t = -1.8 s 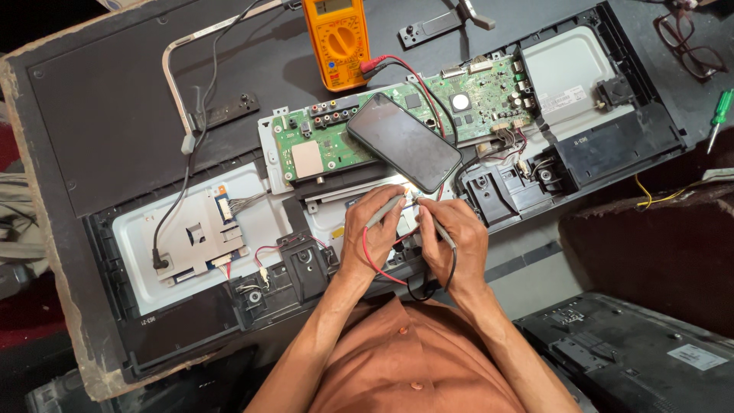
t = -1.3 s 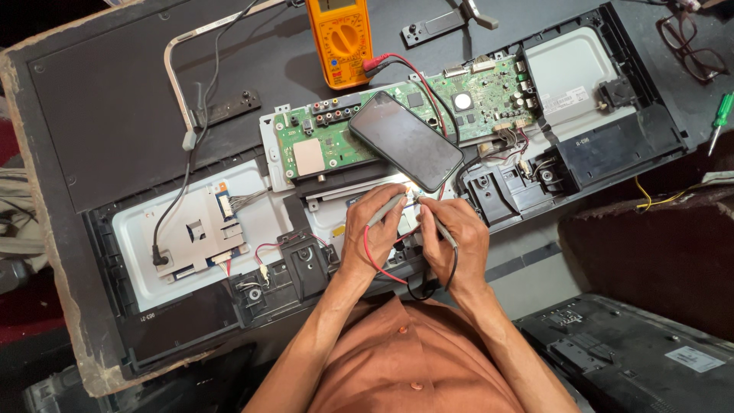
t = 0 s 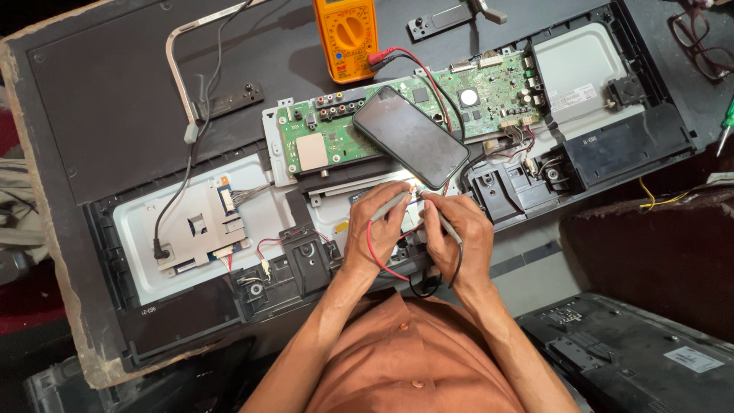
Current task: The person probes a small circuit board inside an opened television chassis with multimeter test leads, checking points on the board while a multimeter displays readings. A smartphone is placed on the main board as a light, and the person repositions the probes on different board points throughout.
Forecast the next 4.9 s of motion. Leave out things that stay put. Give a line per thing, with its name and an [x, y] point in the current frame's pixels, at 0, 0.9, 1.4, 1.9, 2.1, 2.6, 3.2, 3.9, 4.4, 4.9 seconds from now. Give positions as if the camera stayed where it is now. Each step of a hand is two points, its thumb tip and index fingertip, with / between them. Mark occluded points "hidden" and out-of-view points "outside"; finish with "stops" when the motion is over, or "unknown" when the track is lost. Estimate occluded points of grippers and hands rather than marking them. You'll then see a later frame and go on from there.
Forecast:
gray test probe with red lead: [389, 206] [390, 206] [390, 206] [389, 204] [389, 204] [391, 203] [393, 203] [394, 203] [397, 203] [411, 202]
gray test probe with black lead: [445, 223] [447, 223] [447, 222] [447, 224] [448, 224] [449, 224] [449, 224] [449, 223] [458, 218] [480, 204]
left hand: [408, 198]/[405, 186] [408, 199]/[407, 186] [408, 198]/[407, 186] [409, 196]/[405, 183] [410, 196]/[406, 183] [410, 195]/[407, 183] [411, 194]/[408, 184] [412, 195]/[410, 185] [415, 195]/[413, 183] [424, 194]/[423, 181]
right hand: [428, 204]/[426, 194] [430, 204]/[427, 193] [430, 203]/[428, 194] [431, 205]/[428, 196] [431, 205]/[429, 195] [433, 205]/[430, 195] [433, 205]/[430, 196] [433, 204]/[430, 196] [439, 203]/[439, 189] [456, 187]/[457, 189]

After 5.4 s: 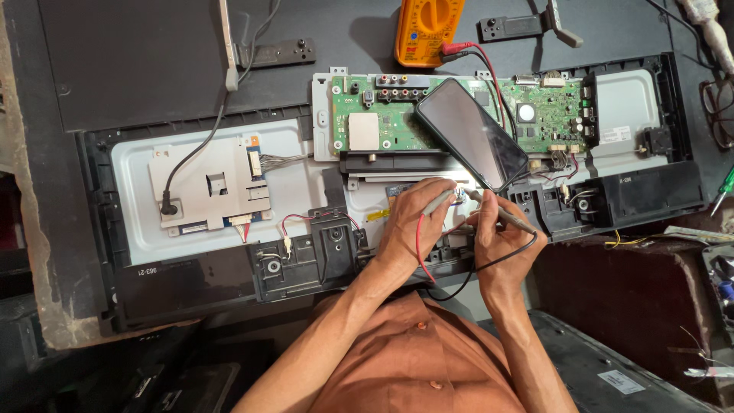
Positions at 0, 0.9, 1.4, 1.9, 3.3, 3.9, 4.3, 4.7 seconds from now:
gray test probe with red lead: [437, 202] [433, 202] [434, 201] [434, 200] [433, 201] [431, 201] [429, 202] [419, 200]
gray test probe with black lead: [505, 215] [499, 211] [497, 210] [496, 209] [493, 211] [491, 211] [488, 212] [484, 212]
right hand: [487, 194]/[480, 196] [482, 193]/[474, 195] [479, 191]/[473, 194] [479, 191]/[475, 192] [477, 191]/[472, 191] [476, 192]/[471, 192] stops

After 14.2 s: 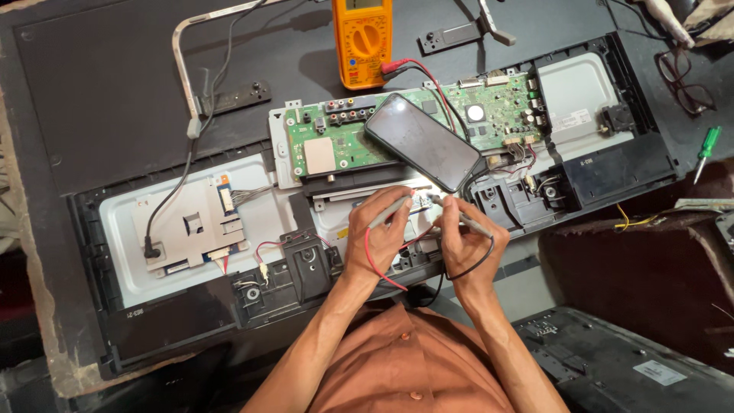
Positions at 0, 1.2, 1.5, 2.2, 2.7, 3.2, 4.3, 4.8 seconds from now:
gray test probe with red lead: [388, 212] [370, 228] [370, 228] [374, 226] [377, 225] stops
gray test probe with black lead: [466, 220] [442, 240] stops
left hand: [408, 203]/[407, 190] [397, 217]/[390, 203] [396, 219]/[390, 204] [398, 217]/[392, 203] stops
right hand: [449, 200]/[445, 200] [428, 220]/[429, 213] [424, 222]/[427, 215] stops

